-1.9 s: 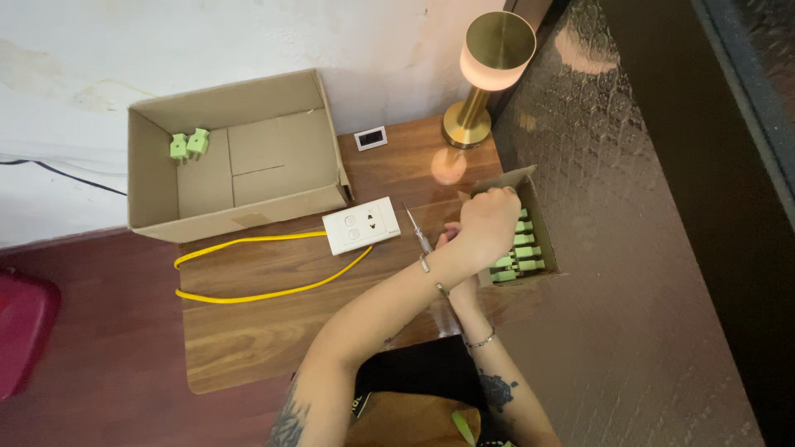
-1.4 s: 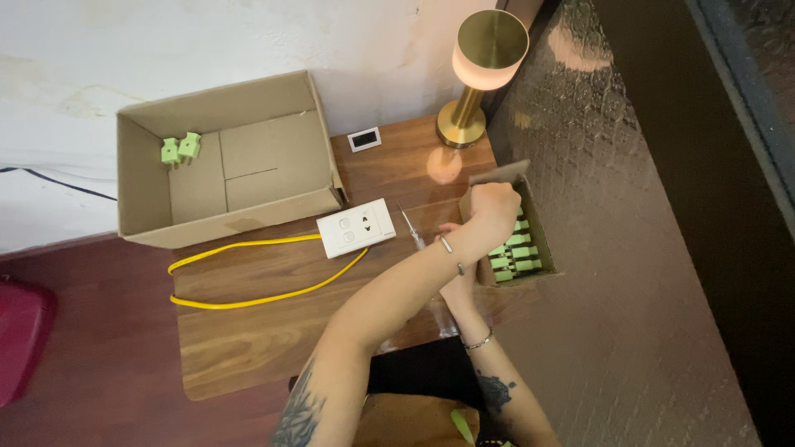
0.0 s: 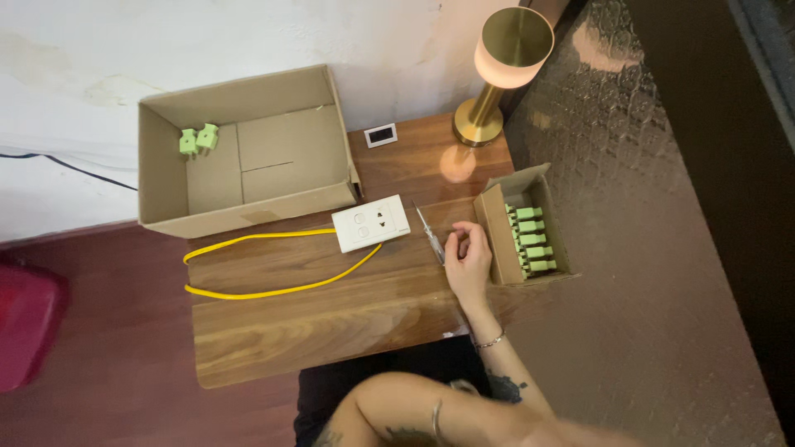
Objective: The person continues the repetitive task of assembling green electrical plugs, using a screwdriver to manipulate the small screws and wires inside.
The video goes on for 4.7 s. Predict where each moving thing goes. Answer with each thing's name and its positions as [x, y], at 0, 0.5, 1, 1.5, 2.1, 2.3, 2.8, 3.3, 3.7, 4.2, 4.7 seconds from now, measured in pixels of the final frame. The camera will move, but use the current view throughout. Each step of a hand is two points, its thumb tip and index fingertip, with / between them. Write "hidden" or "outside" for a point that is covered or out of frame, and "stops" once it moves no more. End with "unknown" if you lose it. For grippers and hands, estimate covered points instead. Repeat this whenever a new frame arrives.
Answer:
green electrical plug body: [207, 137] [207, 137] [207, 137] [217, 132] [228, 127] [232, 125] [377, 227] [410, 263] stops
right hand: [451, 235]/[451, 226] [452, 227]/[453, 219] [453, 226]/[454, 219] [453, 231]/[454, 224] [451, 233]/[452, 226] [451, 234]/[451, 227] [451, 235]/[451, 227] [449, 236]/[448, 230] [438, 239]/[440, 235] stops

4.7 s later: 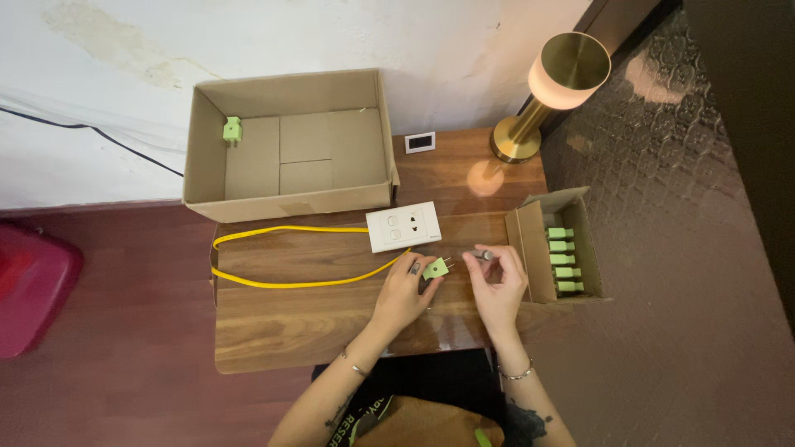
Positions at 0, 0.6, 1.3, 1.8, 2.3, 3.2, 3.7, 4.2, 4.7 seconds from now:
clear-handled screwdriver: [477, 255] [462, 254] [449, 256] [447, 254] [455, 254] [448, 261] stops
right hand: [463, 253]/[473, 251] [450, 255]/[452, 250] [431, 258]/[438, 253] [429, 259]/[430, 257] [442, 262]/[433, 231] [437, 266]/[422, 256] [435, 261]/[440, 255] [430, 268]/[439, 254] [431, 270]/[431, 239]

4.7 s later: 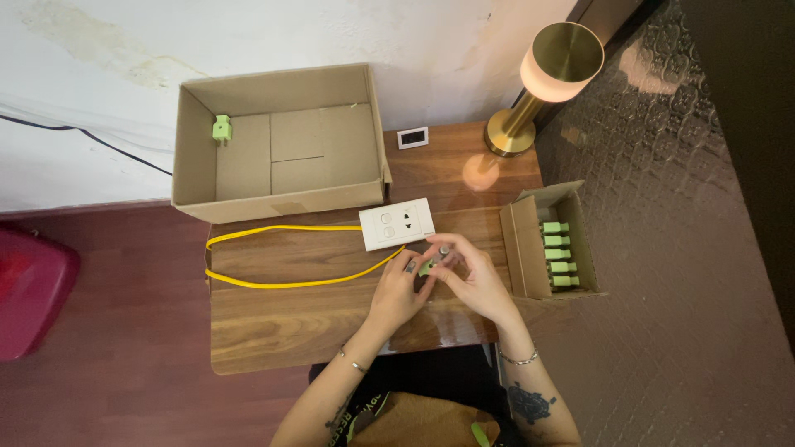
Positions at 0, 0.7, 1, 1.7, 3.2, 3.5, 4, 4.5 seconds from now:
right hand: [425, 268]/[426, 237] [428, 264]/[423, 237] [427, 267]/[431, 254] [421, 268]/[429, 256] [425, 271]/[429, 236] [425, 267]/[431, 253] [428, 267]/[429, 235] [435, 259]/[430, 252]

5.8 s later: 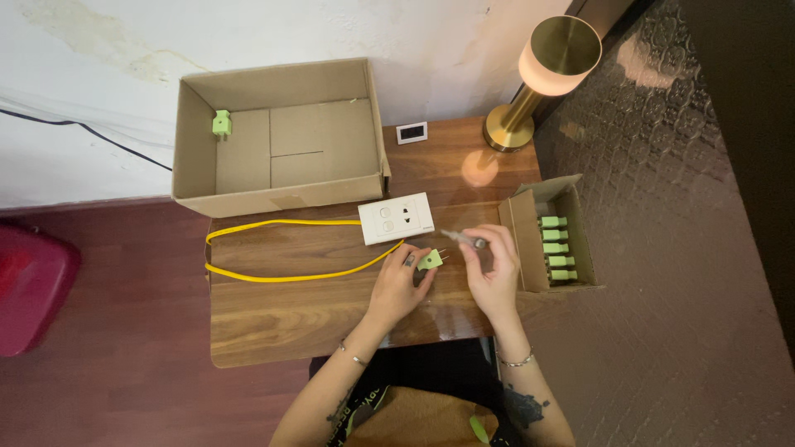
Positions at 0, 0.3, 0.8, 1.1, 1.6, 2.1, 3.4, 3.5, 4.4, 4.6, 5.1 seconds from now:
green electrical plug body: [430, 260] [430, 260] [430, 260] [429, 261] [425, 274] stops
left hand: [430, 272]/[426, 252] [430, 272]/[428, 253] [430, 270]/[428, 251] [428, 272]/[426, 252] [422, 287]/[422, 265] stops
right hand: [458, 241]/[461, 230] [461, 241]/[464, 239] [461, 244]/[462, 239] [453, 256]/[447, 250] [429, 282]/[429, 263] [429, 284]/[429, 265] [443, 260]/[436, 251] [443, 259]/[436, 251] [448, 267]/[441, 264] stops

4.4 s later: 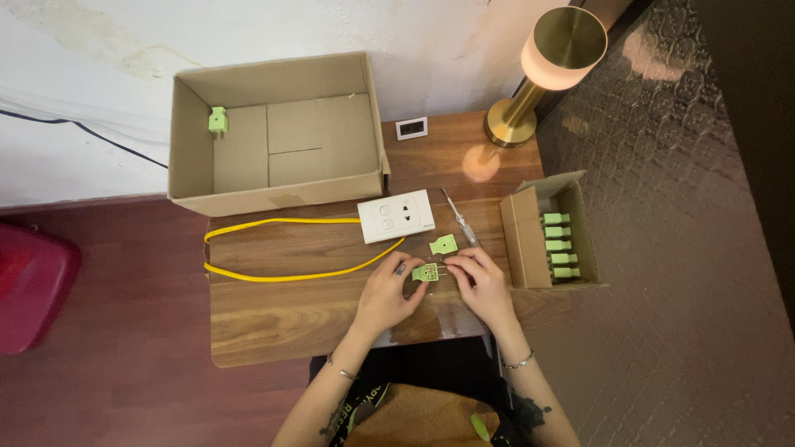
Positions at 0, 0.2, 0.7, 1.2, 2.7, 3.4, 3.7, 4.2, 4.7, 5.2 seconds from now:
left hand: [420, 285]/[420, 265] [420, 285]/[420, 265] [420, 286]/[420, 265] [420, 286]/[420, 265] [419, 286]/[420, 265] [390, 258]/[389, 249] [403, 274]/[403, 274] [400, 275]/[405, 275] [405, 278]/[402, 280] [407, 276]/[401, 280]
right hand: [447, 264]/[441, 261] [444, 267]/[440, 266] [448, 263]/[445, 262] [456, 258]/[455, 257] [454, 262]/[454, 262] [428, 281]/[430, 264] [429, 281]/[430, 263] [430, 281]/[430, 264] [429, 280]/[431, 263] [445, 268]/[445, 259]

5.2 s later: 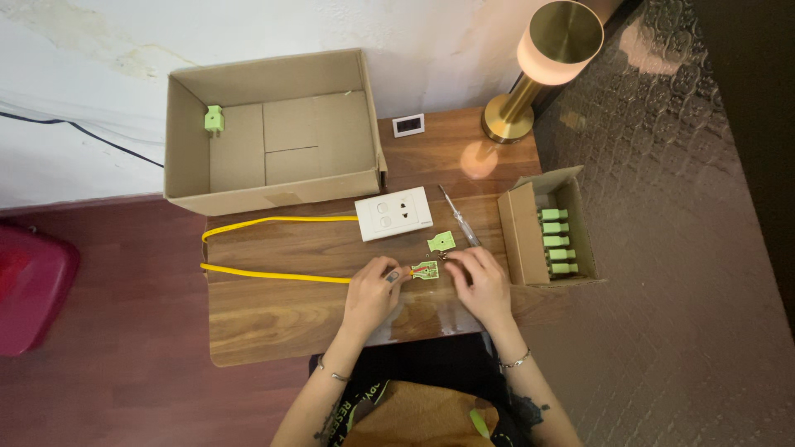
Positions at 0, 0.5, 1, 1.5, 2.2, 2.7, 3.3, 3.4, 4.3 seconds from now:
small brass plug pin: [445, 260] [448, 259] [438, 272] stops
right hand: [443, 265]/[443, 256] [451, 260]/[451, 260] [437, 273]/[437, 273] [442, 270]/[436, 274] [439, 270]/[436, 274] [439, 271]/[437, 275] [439, 269]/[438, 274] [440, 268]/[437, 274] [449, 260]/[444, 259]

